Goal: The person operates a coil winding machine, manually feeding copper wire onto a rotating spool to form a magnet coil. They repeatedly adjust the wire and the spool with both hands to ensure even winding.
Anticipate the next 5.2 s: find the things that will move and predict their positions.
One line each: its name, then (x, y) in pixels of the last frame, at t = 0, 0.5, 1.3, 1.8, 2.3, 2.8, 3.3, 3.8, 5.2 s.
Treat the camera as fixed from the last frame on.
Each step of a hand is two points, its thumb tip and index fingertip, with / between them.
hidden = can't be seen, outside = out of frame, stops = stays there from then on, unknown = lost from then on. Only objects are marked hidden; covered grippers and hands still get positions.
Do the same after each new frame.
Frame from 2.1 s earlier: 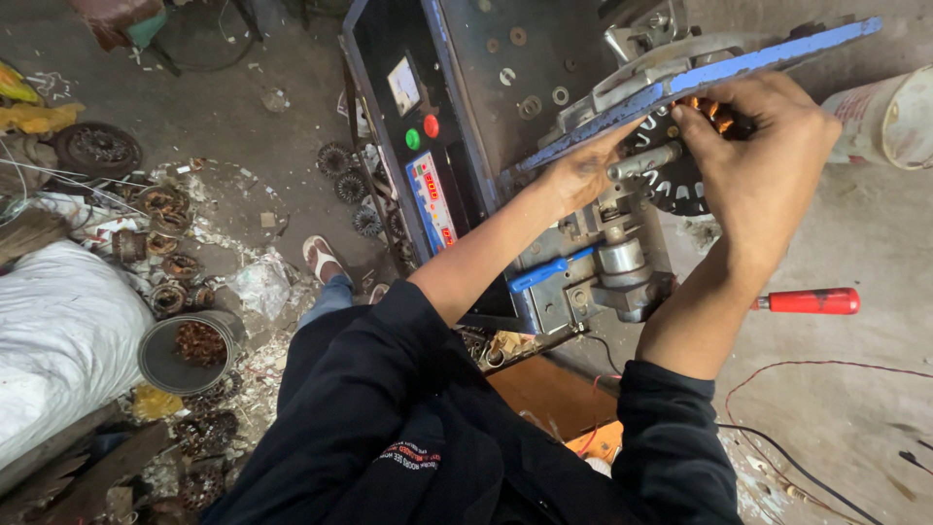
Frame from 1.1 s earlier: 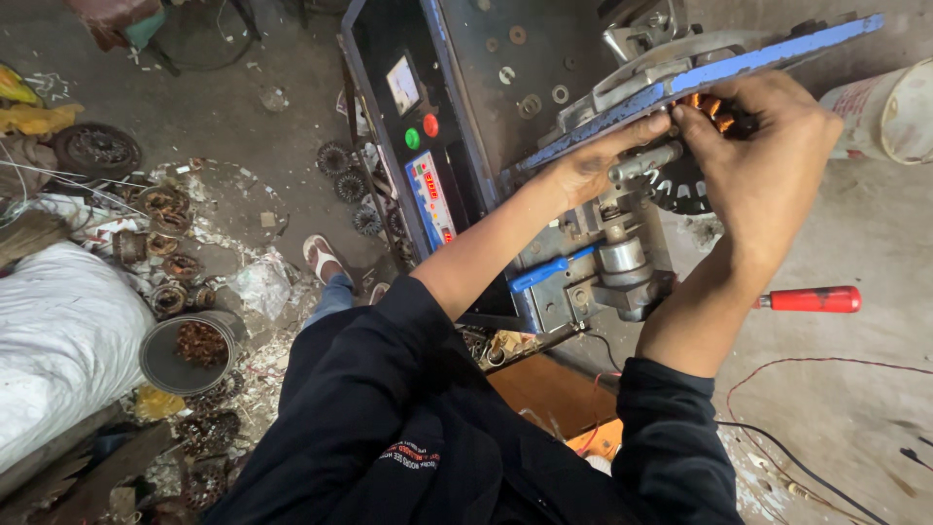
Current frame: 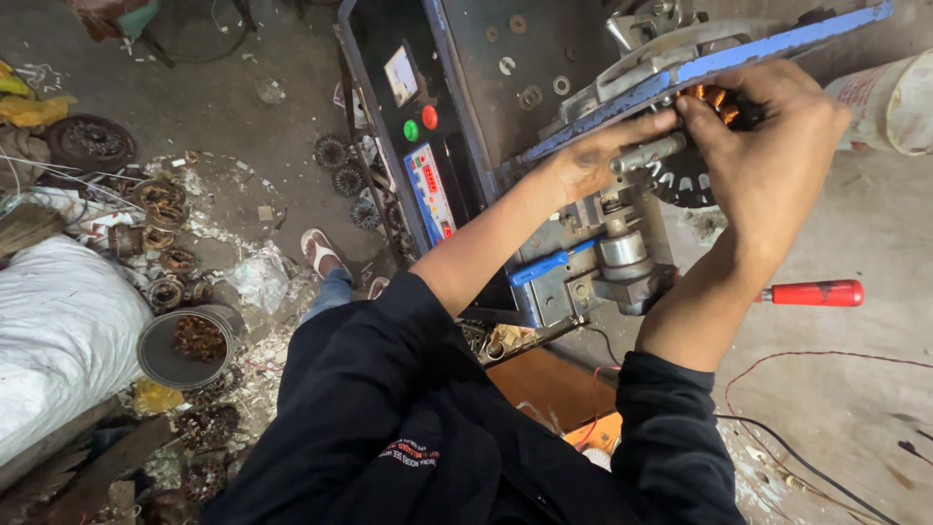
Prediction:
left hand: (641, 124)/(675, 106) (659, 118)/(683, 91) (664, 119)/(681, 96) (665, 115)/(679, 92) (671, 112)/(683, 88) (666, 108)/(675, 84) (598, 140)/(661, 88) (591, 146)/(663, 95) (601, 125)/(682, 80)

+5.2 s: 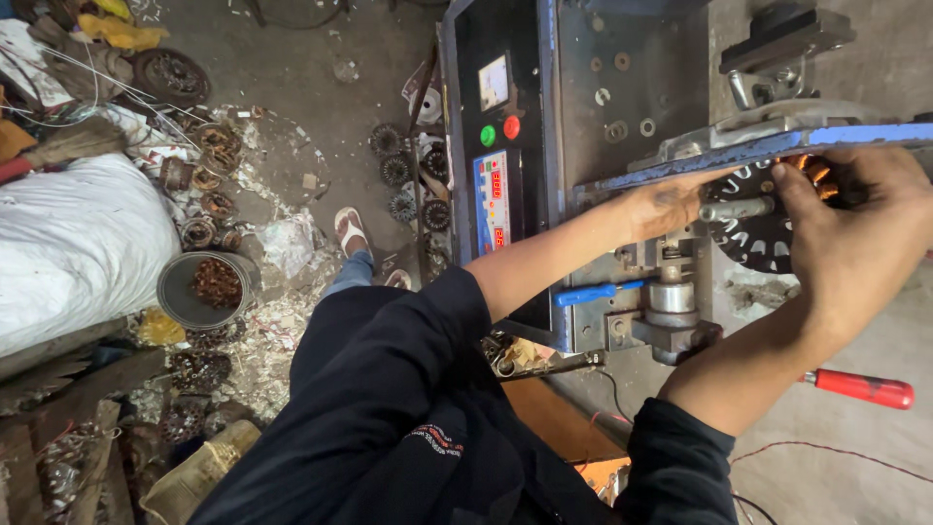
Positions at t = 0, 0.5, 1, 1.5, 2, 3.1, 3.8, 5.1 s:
black slotted stator with copper coils and steel shaft: (773, 206) (768, 213) (770, 214) (771, 211) (775, 210) (764, 207) (752, 206) (745, 224)
perforated metal winding arm with counterweight: hidden hidden hidden hidden hidden outside outside (710, 21)
left hand: (678, 179)/(763, 157) (683, 194)/(748, 158) (673, 198)/(746, 159) (677, 193)/(750, 163) (670, 192)/(751, 166) (640, 0)/outside (702, 64)/outside (740, 241)/(740, 182)
right hand: (779, 179)/(811, 158) (782, 183)/(813, 161) (782, 185)/(813, 163) (785, 182)/(812, 156) (785, 180)/(814, 154) (766, 170)/(799, 134) (758, 174)/(791, 138) (760, 198)/(798, 168)

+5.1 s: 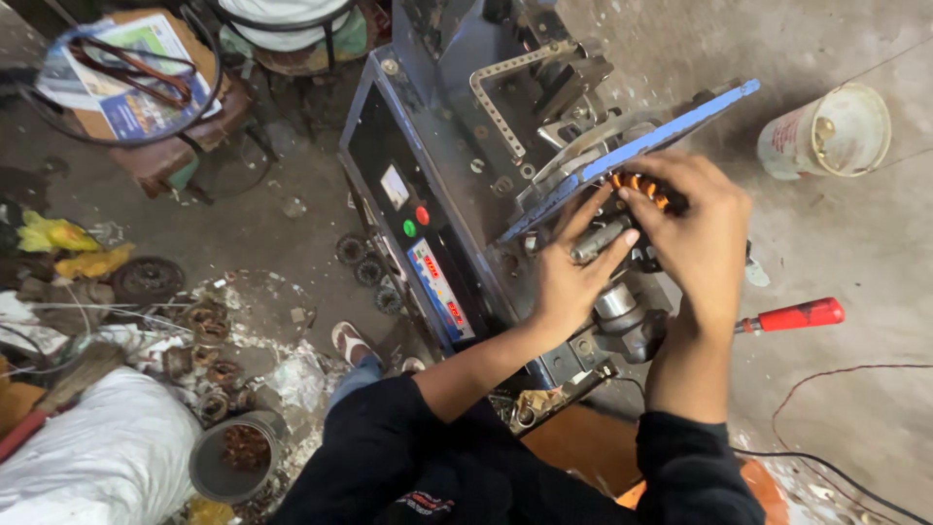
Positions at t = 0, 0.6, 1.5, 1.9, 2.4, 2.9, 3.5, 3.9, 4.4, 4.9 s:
black slotted stator with copper coils and steel shaft: (630, 222) (627, 250) (660, 242) (665, 223) (662, 216) (665, 200) (660, 197) (656, 199) stops
left hand: (634, 236)/(608, 190) (618, 271)/(597, 218) (597, 228)/(600, 196) (631, 198)/(646, 180) (597, 198)/(633, 177) (599, 186)/(623, 170) (587, 218)/(620, 186) (434, 235)/(406, 222) (417, 243)/(399, 215) (565, 237)/(585, 216)
right hand: (630, 196)/(642, 163) (632, 247)/(692, 218) (659, 221)/(675, 205) (665, 200)/(679, 177) (654, 189)/(665, 164) (651, 173)/(669, 158) (650, 170)/(669, 152) (660, 175)/(668, 158) (664, 188)/(673, 167) (651, 176)/(666, 161)

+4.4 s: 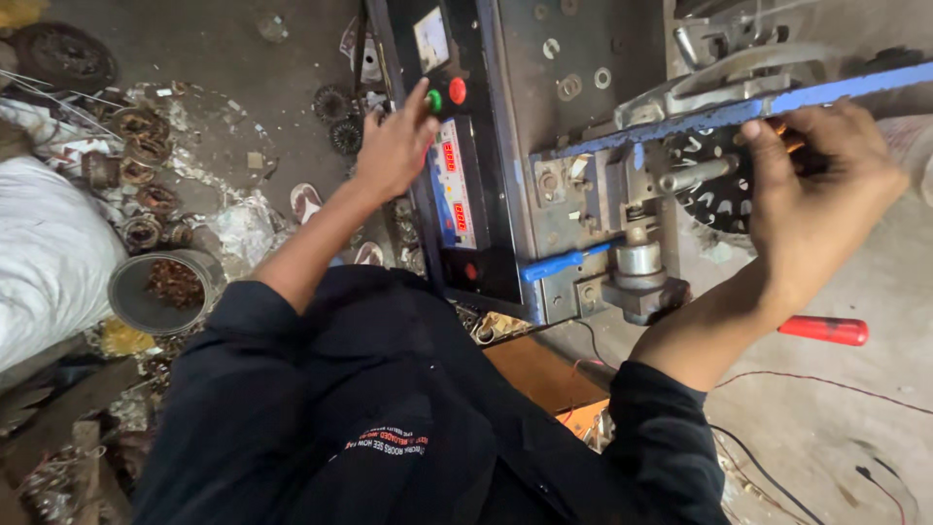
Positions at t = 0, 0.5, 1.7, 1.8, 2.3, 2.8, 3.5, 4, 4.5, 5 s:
left hand: (433, 121)/(421, 79) (616, 172)/(640, 155) (657, 149)/(710, 113) (656, 150)/(708, 113) (635, 153)/(707, 108) (635, 148)/(701, 108) (702, 125)/(715, 110) (699, 121)/(716, 103) (697, 129)/(714, 111) (696, 133)/(715, 113)
right hand: (757, 153)/(782, 132) (756, 134)/(785, 122) (755, 136)/(786, 113) (756, 135)/(784, 114) (752, 132)/(784, 115) (743, 133)/(773, 111) (744, 126)/(765, 105) (742, 121)/(766, 102) (743, 131)/(763, 110) (745, 129)/(765, 110)

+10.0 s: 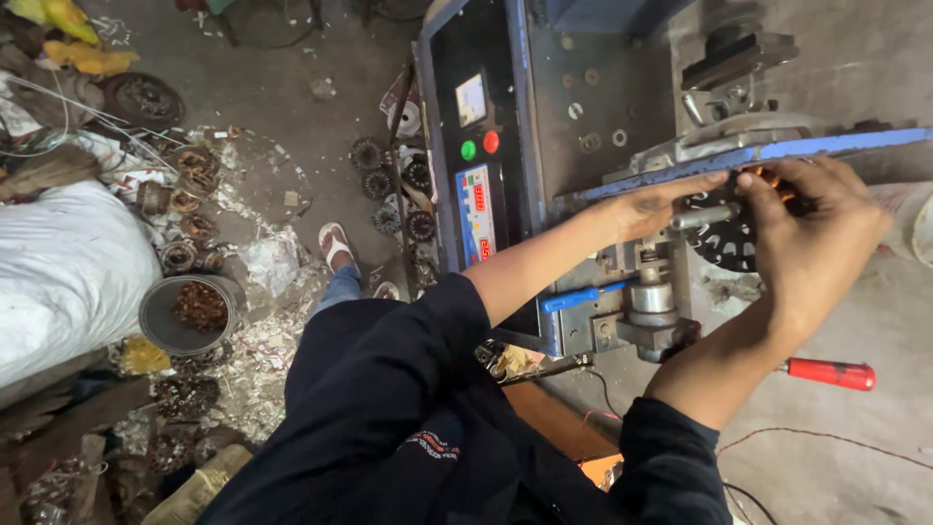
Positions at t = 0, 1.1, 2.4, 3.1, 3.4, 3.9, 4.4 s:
black slotted stator with copper coils and steel shaft: (744, 211) (739, 217) (738, 215) (714, 215) (720, 213) (709, 217) (706, 221)
perforated metal winding arm with counterweight: hidden hidden hidden (915, 22) (828, 10) (714, 3) outside
left hand: (717, 182)/(732, 167) (715, 188)/(732, 171) (685, 205)/(710, 202) outside outside outside/(638, 3) (610, 203)/(607, 197)
right hand: (750, 187)/(774, 165) (748, 186)/(773, 166) (745, 186)/(765, 167) (720, 183)/(745, 160) (721, 179)/(746, 154) (716, 186)/(735, 160) (717, 187)/(739, 164)

